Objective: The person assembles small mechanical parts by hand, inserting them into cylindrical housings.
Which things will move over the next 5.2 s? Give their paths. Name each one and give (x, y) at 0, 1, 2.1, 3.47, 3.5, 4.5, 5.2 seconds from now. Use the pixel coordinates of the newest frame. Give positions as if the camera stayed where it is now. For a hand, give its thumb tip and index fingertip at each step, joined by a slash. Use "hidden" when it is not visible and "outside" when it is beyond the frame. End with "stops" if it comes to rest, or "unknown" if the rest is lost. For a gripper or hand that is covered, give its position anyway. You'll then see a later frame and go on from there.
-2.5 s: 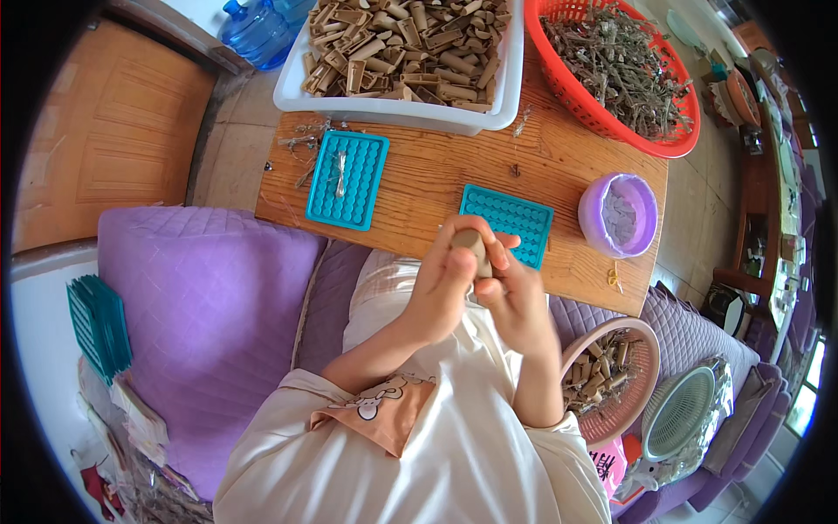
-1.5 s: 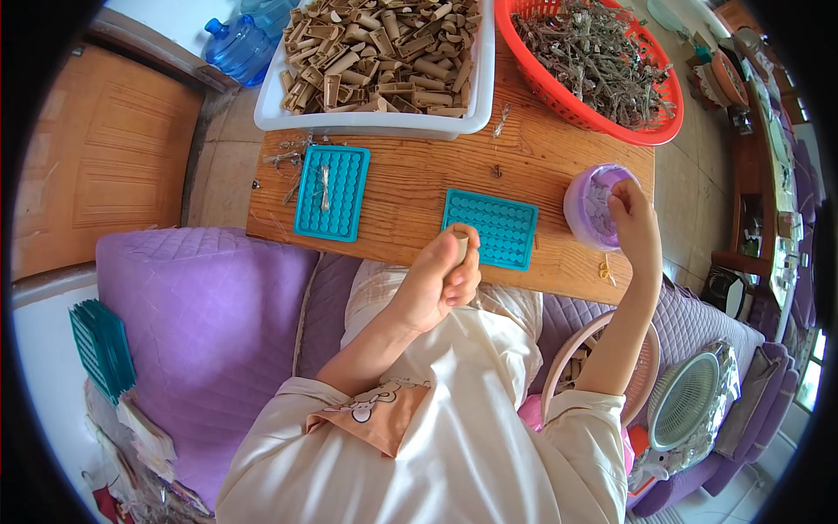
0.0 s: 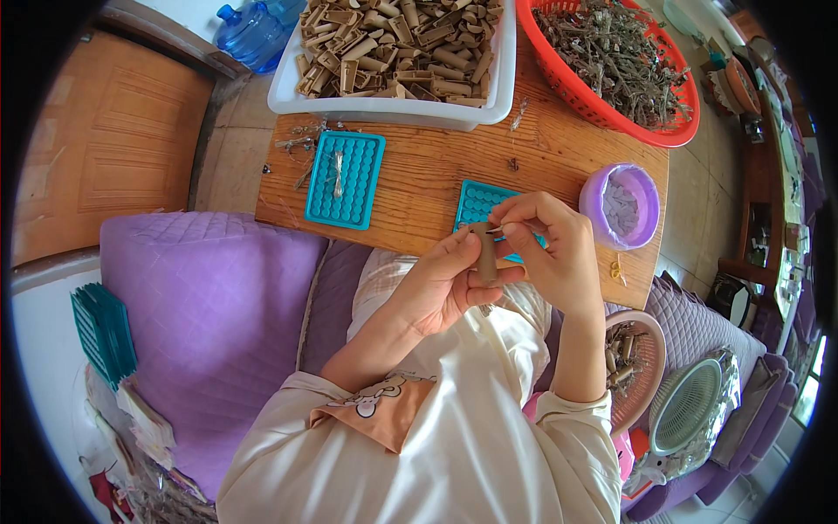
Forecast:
tan cylindrical housing with wire: (484, 254) (486, 259) (523, 322) hidden hidden hidden hidden
tan half-cylinder shell: hidden hidden hidden hidden hidden (461, 193) (453, 247)
small metal module with wire bundle: hidden hidden hidden hidden hidden (500, 179) (508, 248)
left hand: (467, 228)/(496, 237) (473, 234)/(497, 240) (503, 328)/(516, 349) (349, 72)/(355, 60) (350, 70)/(356, 59) (501, 196)/(495, 171) (449, 247)/(471, 213)
right hand: (509, 226)/(510, 222) (498, 241)/(500, 239) (574, 303)/(505, 282) (602, 281)/(603, 260) (585, 251)/(581, 228) (519, 182)/(518, 174) (510, 257)/(519, 242)

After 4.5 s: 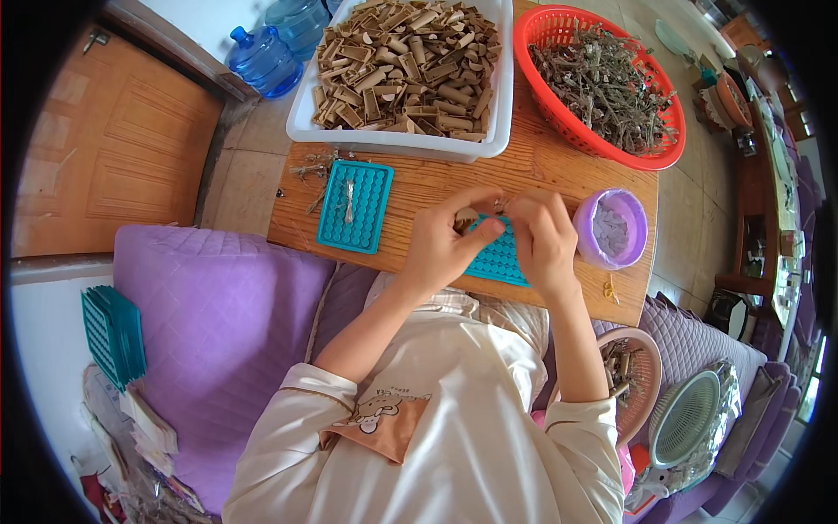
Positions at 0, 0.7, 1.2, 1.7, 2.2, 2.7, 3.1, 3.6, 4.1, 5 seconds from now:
tan half-cylinder shell: (463, 220) (457, 267) (472, 279) (472, 279) (471, 262) (463, 264) (449, 253) (436, 246) (430, 261) (431, 282)
small metal module with wire bundle: (499, 207) (506, 268) (482, 280) (484, 283) (473, 267) (466, 271) (451, 257) (438, 252) (431, 266) (430, 288)
left hand: (499, 222)/(494, 200) (454, 267)/(472, 237) (476, 298)/(465, 250) (484, 305)/(477, 260) (479, 282)/(480, 246) (455, 256)/(465, 231) (438, 247)/(444, 223) (436, 241)/(436, 219) (428, 252)/(432, 235) (431, 272)/(440, 260)
right hand: (515, 209)/(514, 202) (507, 276)/(515, 262) (490, 282)/(495, 280) (490, 285)/(496, 283) (492, 293)/(488, 284) (481, 292)/(490, 272) (472, 276)/(488, 234) (478, 250)/(475, 223) (477, 260)/(475, 245) (470, 261)/(469, 247)

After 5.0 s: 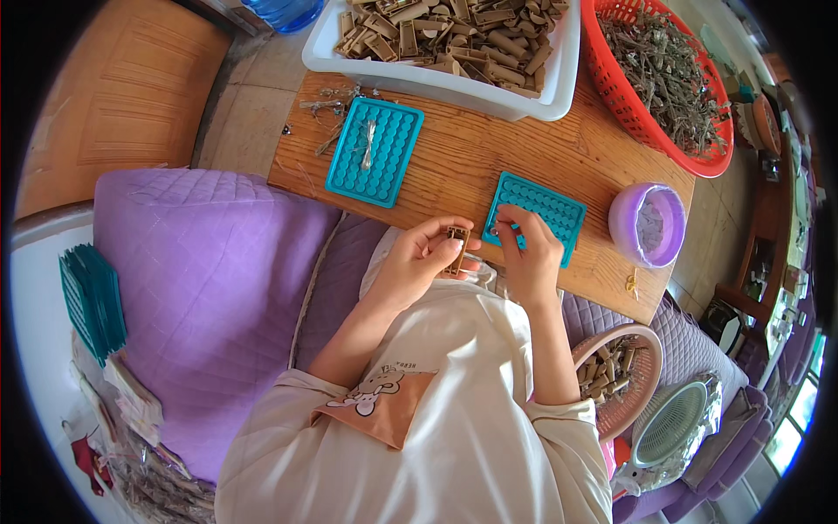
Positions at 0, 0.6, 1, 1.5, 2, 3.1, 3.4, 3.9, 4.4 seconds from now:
tan half-cylinder shell: (454, 249) (452, 253) (457, 255) (469, 253) (497, 262) (503, 285) (457, 250) (462, 246) (461, 220)
small metal module with wire bundle: (453, 255) (451, 259) (456, 262) (467, 261) hidden hidden hidden hidden (462, 231)
left hand: (457, 238)/(466, 225) (456, 239)/(469, 229) (461, 243)/(473, 234) (473, 245)/(484, 234) (495, 271)/(506, 246) (511, 298)/(518, 275) (465, 245)/(477, 228) (465, 253)/(478, 229) (449, 212)/(463, 192)
right hand: (500, 230)/(501, 215) (496, 244)/(502, 220) (492, 235)/(501, 223) (512, 241)/(519, 227) (510, 266)/(522, 263) (516, 281)/(499, 230) (482, 209)/(465, 169) (512, 27)/(507, 18) (575, 118)/(577, 86)

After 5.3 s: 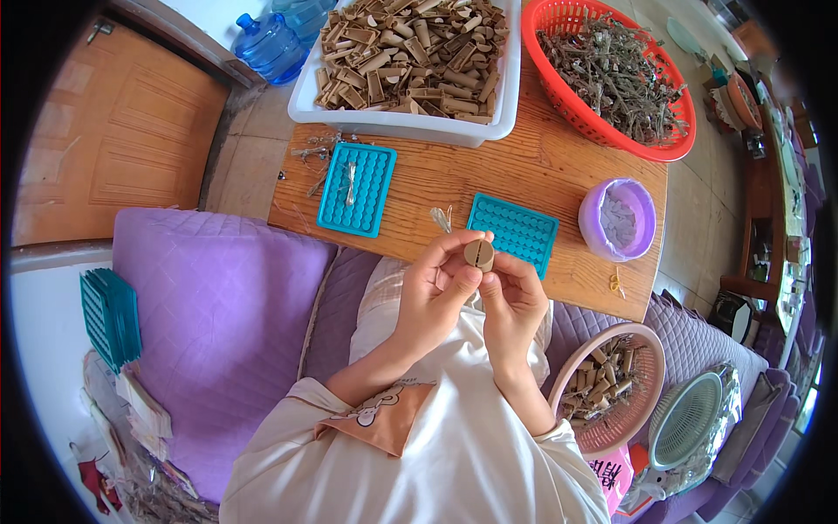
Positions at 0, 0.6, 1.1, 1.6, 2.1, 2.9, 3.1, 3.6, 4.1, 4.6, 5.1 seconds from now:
tan half-cylinder shell: (473, 255) (459, 259) (420, 244) (450, 246) (482, 263) (485, 276) (488, 272) (499, 261) hidden hidden hidden
tan half-cylinder shell: (486, 255) (469, 259) (429, 243) (457, 242) (487, 262) (490, 276) (493, 272) (506, 258) hidden hidden hidden
small clear plastic tab: hidden hidden hidden (624, 204) (527, 235) (500, 254) hidden hidden hidden hidden hidden
left hand: (479, 271)/(476, 232) (466, 267)/(482, 245) (395, 236)/(440, 226) (433, 236)/(457, 218) (458, 242)/(491, 242) (474, 250)/(499, 259) (478, 251)/(501, 257) (492, 258)/(512, 234) (464, 202)/(467, 175) (467, 68)/(453, 48) (409, 44)/(429, 46)
right hand: (475, 277)/(488, 257) (463, 289)/(470, 263) (607, 222)/(610, 214) (628, 208)/(629, 205) (544, 228)/(545, 224) (510, 255)/(510, 253) (511, 255)/(508, 250) (518, 277)/(511, 279) (630, 371)/(626, 373) (653, 110)/(661, 105) (683, 67)/(690, 62)

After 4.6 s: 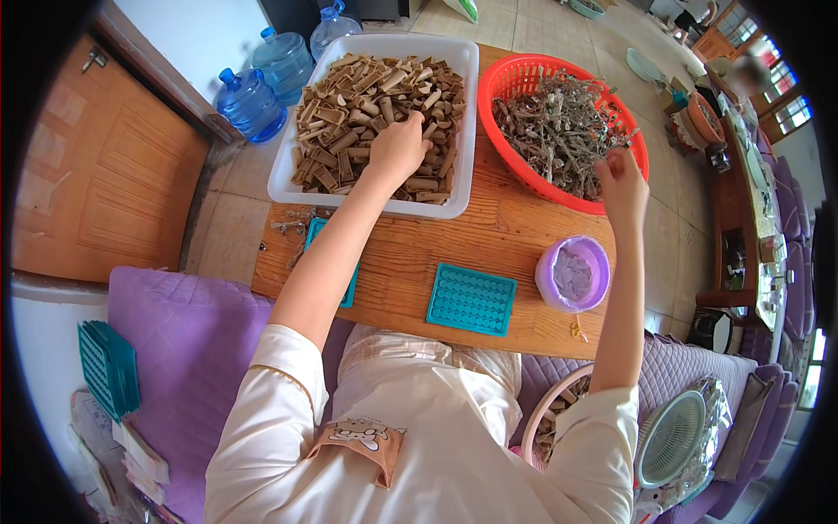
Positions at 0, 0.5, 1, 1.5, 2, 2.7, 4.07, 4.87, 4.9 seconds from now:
tan half-cylinder shell: hidden (390, 139) (396, 165) (408, 188) (439, 304) (413, 322) (425, 322) (460, 357) (461, 354)
small metal module with wire bundle: hidden hidden hidden (640, 110) (482, 294) (445, 327) (428, 329) (460, 361) (462, 358)
left hand: (429, 143)/(417, 124) (375, 130)/(393, 129) (410, 172)/(402, 141) (417, 196)/(425, 176) (478, 306)/(474, 280) (410, 329)/(421, 290) (417, 319)/(429, 296) (461, 360)/(470, 342) (459, 354)/(468, 337)
right hand: (602, 166)/(611, 159) (633, 116)/(641, 109) (636, 101)/(636, 90) (624, 109)/(618, 87) (490, 297)/(487, 266) (445, 338)/(459, 323) (440, 347)/(448, 318) (475, 381)/(483, 349) (486, 387)/(494, 353)

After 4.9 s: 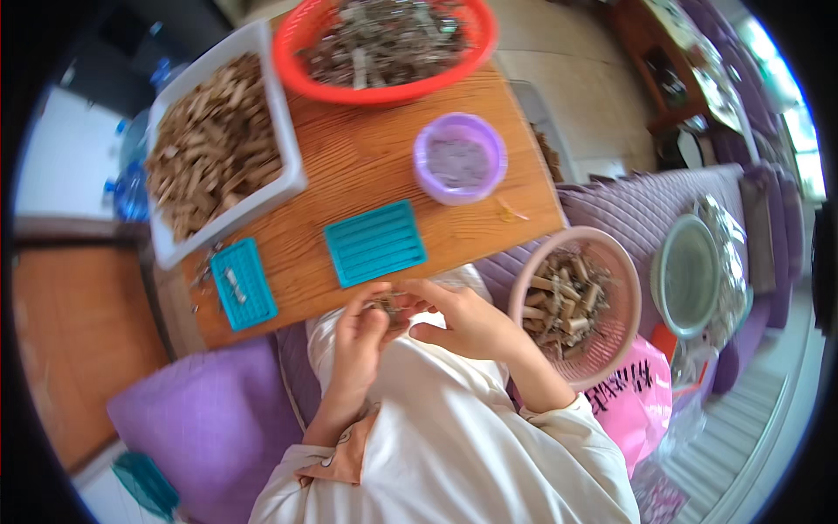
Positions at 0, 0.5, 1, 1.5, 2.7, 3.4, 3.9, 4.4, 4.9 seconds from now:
tan half-cylinder shell: (384, 307) (324, 266) (310, 267) (336, 259) (336, 257) (314, 279) (309, 321) (306, 361) (293, 316)
small metal module with wire bundle: (386, 310) (328, 271) (314, 273) (340, 266) (341, 263) (320, 278) hidden hidden hidden
empty teal plastic tray: (376, 244) (376, 244) (376, 244) (376, 244) (376, 244) (376, 244) (370, 260) (310, 310) (351, 288)
teal tray of button batteries: hidden (683, 358) (683, 358) (684, 354) (700, 376) (609, 279) (341, 233) (350, 225) (349, 226)
left hand: (379, 309)/(383, 285) (313, 259)/(313, 238) (302, 261)/(299, 238) (328, 254)/(325, 229) (327, 251)/(324, 227) (313, 284)/(306, 263) (369, 326)/(364, 305) (315, 366)/(309, 347) (295, 323)/(300, 302)
right hand: (423, 329)/(411, 289) (722, 343)/(724, 337) (651, 360)/(671, 345) (651, 358)/(675, 341) (678, 386)/(700, 360) (617, 316)/(625, 232) (400, 264)/(358, 190) (395, 251)/(347, 195) (388, 286)/(378, 263)

